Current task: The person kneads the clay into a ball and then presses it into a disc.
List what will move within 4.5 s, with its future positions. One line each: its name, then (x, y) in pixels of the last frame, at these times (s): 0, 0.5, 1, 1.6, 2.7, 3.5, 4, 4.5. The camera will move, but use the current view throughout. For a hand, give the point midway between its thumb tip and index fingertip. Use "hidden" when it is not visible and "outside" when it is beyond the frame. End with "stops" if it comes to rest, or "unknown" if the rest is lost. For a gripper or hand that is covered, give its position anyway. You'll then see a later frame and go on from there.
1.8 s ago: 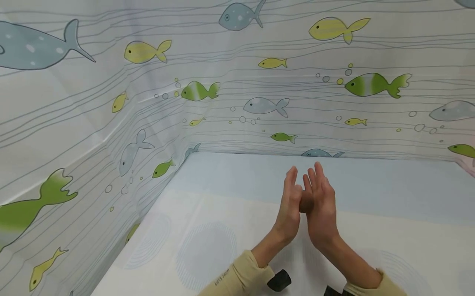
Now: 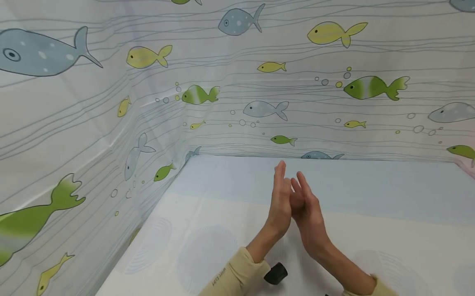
brown clay ball: (296, 203) (291, 203) (293, 205) (323, 221) hidden hidden hidden hidden
left hand: (280, 170) (275, 165) (277, 169) (281, 180) (279, 191) (271, 195) (258, 196) (249, 193)
right hand: (300, 179) (288, 188) (288, 194) (314, 210) (307, 227) (301, 220) stops

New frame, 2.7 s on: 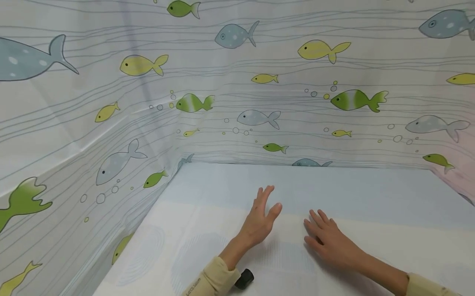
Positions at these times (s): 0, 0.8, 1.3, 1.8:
left hand: (274, 195) (266, 199) (254, 201) (244, 198)

